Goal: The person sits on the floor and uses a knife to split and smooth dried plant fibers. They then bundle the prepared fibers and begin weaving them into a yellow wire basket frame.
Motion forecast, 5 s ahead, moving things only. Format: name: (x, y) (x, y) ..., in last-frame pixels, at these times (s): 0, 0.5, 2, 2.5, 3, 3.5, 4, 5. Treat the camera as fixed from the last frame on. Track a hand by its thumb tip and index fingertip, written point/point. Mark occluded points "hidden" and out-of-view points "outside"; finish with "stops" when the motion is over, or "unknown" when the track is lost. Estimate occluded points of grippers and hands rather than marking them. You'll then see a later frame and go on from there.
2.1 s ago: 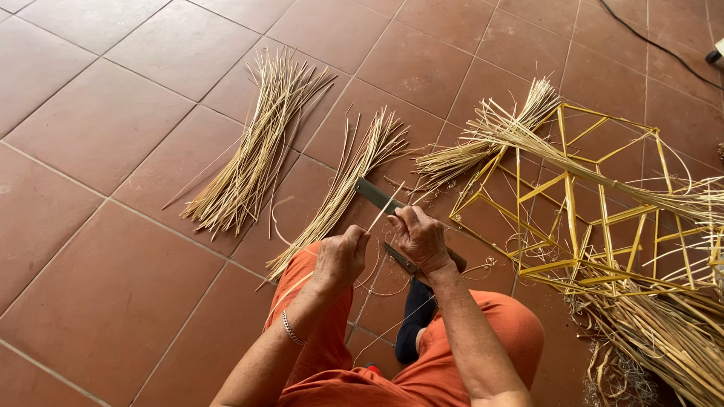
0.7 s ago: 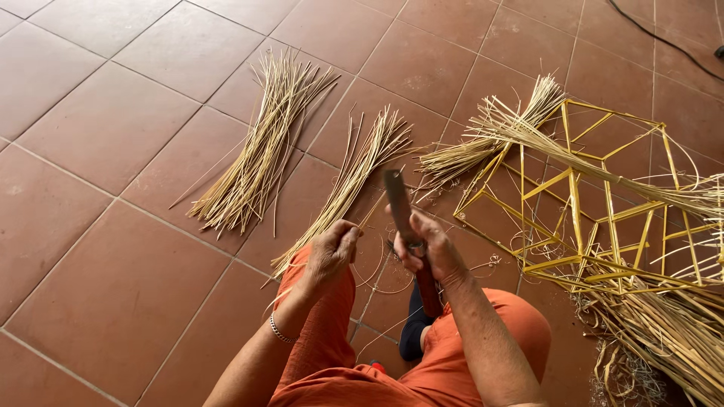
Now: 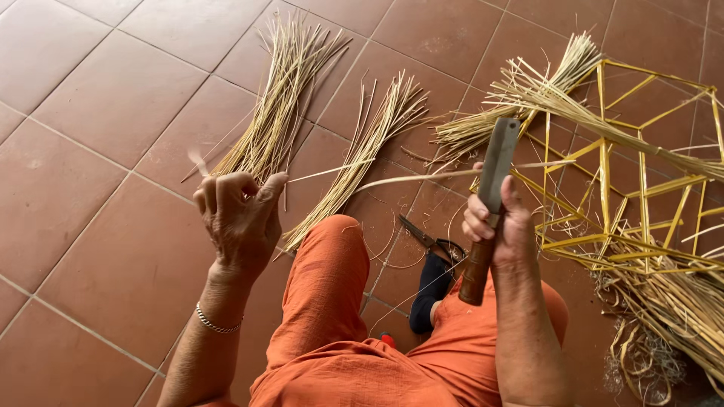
cleaver knife with wooden handle: (489, 211) (507, 293) (422, 207) (360, 248) (360, 239) (380, 217) (363, 248) (390, 216)
thin dried fiber strip: (452, 174) (494, 257) (389, 200) (365, 192) (359, 195) (355, 216) (367, 198) (363, 221)
split-off fiber sliver: (283, 181) (429, 182) hidden hidden hidden hidden hidden hidden
left hand: (280, 183)/(285, 176) (415, 209)/(435, 193) (332, 243)/(340, 242) (329, 239)/(337, 234) (303, 272)/(312, 279) (291, 291)/(294, 293) (340, 241)/(341, 231) (318, 272)/(317, 277)
right hand: (514, 179)/(476, 173) (539, 276)/(498, 255) (416, 192)/(412, 181) (349, 236)/(341, 223) (350, 225)/(347, 219) (373, 201)/(372, 195) (352, 234)/(349, 226) (384, 203)/(384, 198)

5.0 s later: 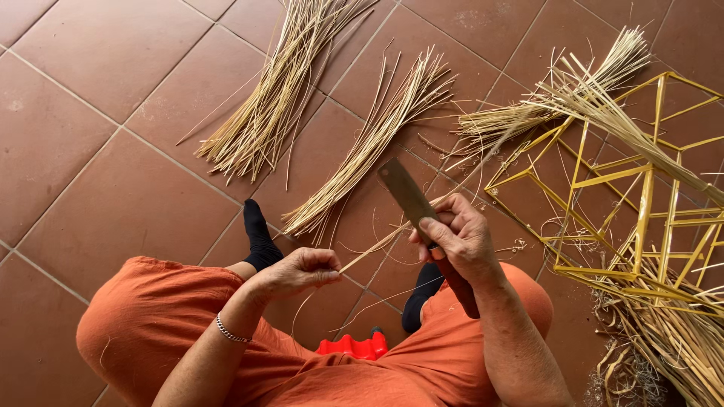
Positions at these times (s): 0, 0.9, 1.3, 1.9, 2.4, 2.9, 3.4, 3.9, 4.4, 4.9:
cleaver knife with wooden handle: (430, 235) (408, 250) (434, 235) (397, 263) (426, 243) (486, 226) (427, 245) (479, 228) (449, 238) (401, 259)
thin dried fiber strip: (396, 232) (397, 226) (375, 247) (350, 250) (345, 267) (340, 261) (346, 265) (265, 225) (112, 170) (339, 193)
left hand: (338, 276)/(336, 280) (359, 253)/(364, 258) (348, 258)/(352, 265) (369, 256)/(370, 252) (358, 262)/(362, 264) (348, 254)/(352, 258) (352, 262)/(354, 264) (269, 172)/(264, 173) (100, 165)/(104, 169) (274, 189)/(283, 192)
right hand: (425, 220)/(425, 213) (407, 232)/(408, 224) (434, 220)/(436, 212) (391, 246)/(391, 237) (425, 226)/(425, 219) (489, 202)/(486, 195) (426, 225)/(423, 219) (485, 203)/(471, 187) (452, 220)/(440, 195) (396, 241)/(380, 210)

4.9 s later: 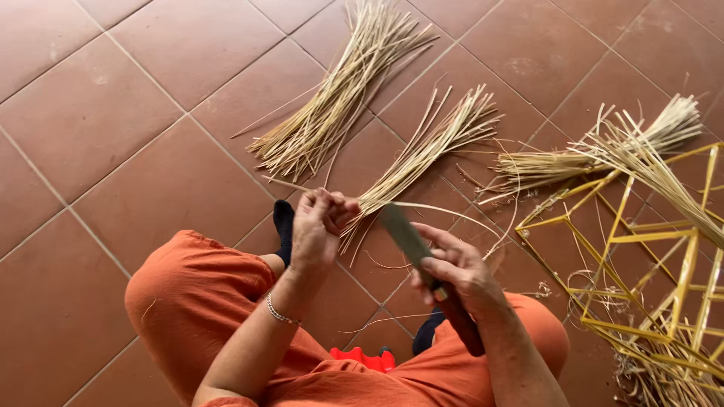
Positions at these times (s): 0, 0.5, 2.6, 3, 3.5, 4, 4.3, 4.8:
cleaver knife with wooden handle: (431, 278) (439, 258) (432, 243) (446, 265) (481, 256) (513, 253) (578, 253) (425, 278)
thin dried fiber strip: (379, 205) (428, 222) hidden (399, 260) (412, 256) (417, 254) (360, 243) (453, 220)
left hand: (319, 191)/(326, 195) (360, 244)/(368, 264) (395, 269)/(396, 265) (361, 287)/(361, 285) (337, 288)/(339, 289) (322, 286)/(324, 286) (323, 272)/(326, 272) (389, 259)/(394, 258)
right hand: (430, 259)/(418, 227) (434, 235)/(431, 218) (430, 240)/(427, 233) (443, 243)/(443, 237) (482, 234)/(482, 229) (518, 230)/(520, 226) (585, 226)/(587, 225) (419, 259)/(412, 241)

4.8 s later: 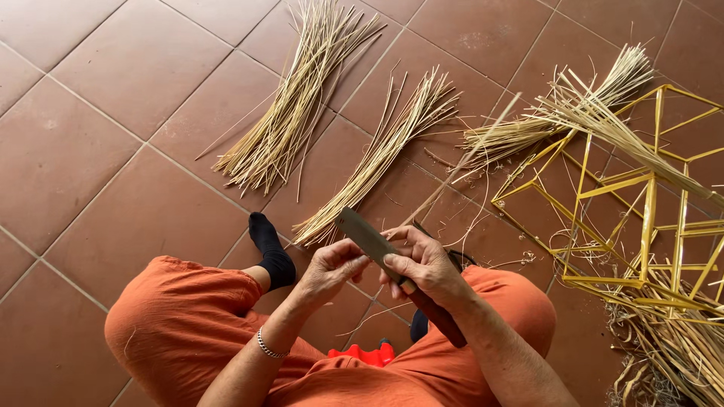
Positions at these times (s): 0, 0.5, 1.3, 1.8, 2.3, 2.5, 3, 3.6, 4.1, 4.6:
cleaver knife with wooden handle: (399, 275) (439, 250) (525, 223) (552, 240) (570, 255) (566, 251) (538, 240) (533, 238) (520, 226) (495, 221)
thin dried fiber strip: (419, 210) (411, 237) (294, 153) (289, 70) hidden hidden hidden hidden hidden hidden
slim bundle of pale fiber strips: (377, 161) (377, 161) (377, 161) (377, 161) (377, 161) (388, 145) (402, 136) (387, 150) stops
left hand: (365, 260)/(370, 258) (354, 282)/(358, 283) (287, 202)/(293, 193) (287, 104)/(278, 87) (346, 181)/(335, 175) (361, 204)/(347, 188) (371, 192)/(372, 194) (360, 194)/(358, 196) (370, 186)/(369, 188) (379, 200)/(380, 201)
right hand: (389, 257)/(381, 240) (435, 230)/(432, 221) (528, 201)/(529, 181) (555, 228)/(558, 210) (571, 254)/(570, 233) (564, 250)/(567, 225) (543, 232)/(551, 205) (536, 227)/(542, 200) (523, 213)/(534, 190) (496, 196)/(496, 171)

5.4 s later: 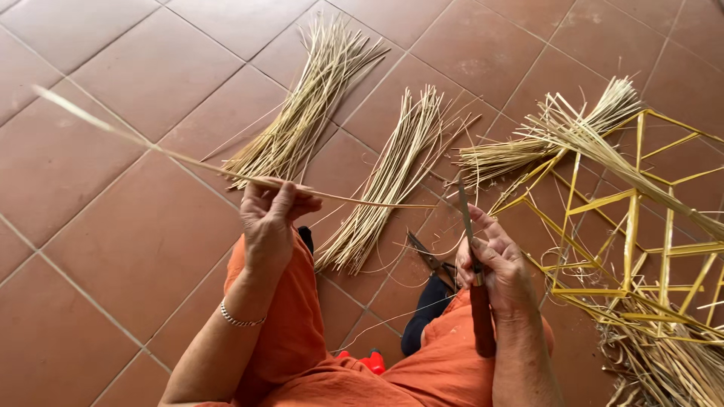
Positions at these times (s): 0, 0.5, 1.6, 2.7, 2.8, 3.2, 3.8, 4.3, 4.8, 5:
cleaver knife with wooden handle: (475, 267) (450, 273) (470, 277) (459, 278) (459, 279) (459, 278) (462, 270) (460, 271) (474, 266) (472, 266)
thin dried fiber strip: (232, 174) (288, 204) (356, 197) (359, 191) (359, 191) (359, 194) (366, 202) (372, 207) (402, 222) (407, 226)
left hand: (288, 185)/(286, 184) (287, 205)/(293, 209) (429, 240)/(434, 228) (429, 247)/(435, 236) (429, 248)/(435, 237) (430, 252)/(435, 242) (429, 253)/(434, 231) (429, 240)/(431, 234) (425, 239)/(431, 227) (424, 236)/(428, 229)
right hand: (478, 242)/(466, 209) (461, 250)/(448, 206) (495, 253)/(454, 228) (478, 277)/(443, 273) (476, 276)/(443, 283) (474, 275)/(444, 254) (478, 268)/(458, 243) (480, 265)/(441, 236) (491, 257)/(457, 233) (495, 260)/(449, 232)

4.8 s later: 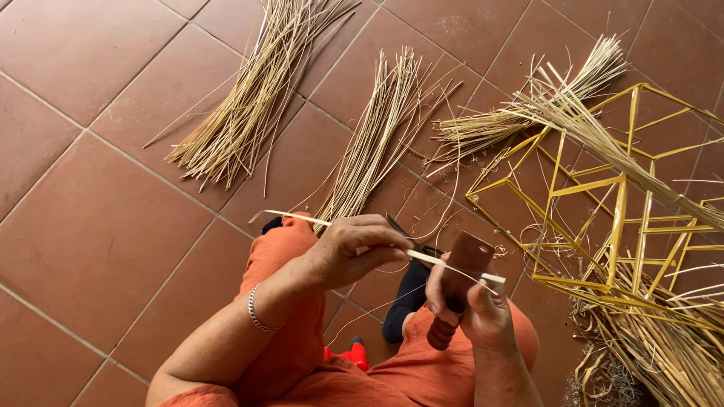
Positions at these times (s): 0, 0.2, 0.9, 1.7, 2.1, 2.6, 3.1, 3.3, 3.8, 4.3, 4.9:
cleaver knife with wooden handle: (458, 292) (456, 291) (437, 291) (431, 293) (474, 277) (445, 270) (436, 262) (435, 265) (429, 268) (427, 264) (430, 262)
thin dried fiber strip: (379, 243) (384, 246) (400, 257) (421, 263) (465, 243) (423, 225) (406, 232) (401, 234) (396, 220) (396, 212) (397, 226)
left hand: (405, 261)/(411, 247) (404, 257)/(408, 249) (414, 267)/(417, 254) (411, 262)/(414, 254) (403, 255)/(405, 238) (389, 284)/(401, 292) (365, 283)/(372, 296) (365, 282)/(374, 296) (367, 282)/(377, 280) (372, 267)/(378, 274) (373, 263)/(379, 272)
right hand: (477, 283)/(440, 253) (482, 287)/(430, 249) (465, 279)/(431, 251) (459, 276)/(419, 251) (500, 283)/(457, 254) (408, 278)/(418, 246) (397, 271)/(423, 249) (394, 271)/(415, 248) (387, 268)/(391, 235) (389, 267)/(391, 232) (393, 265)/(396, 239)

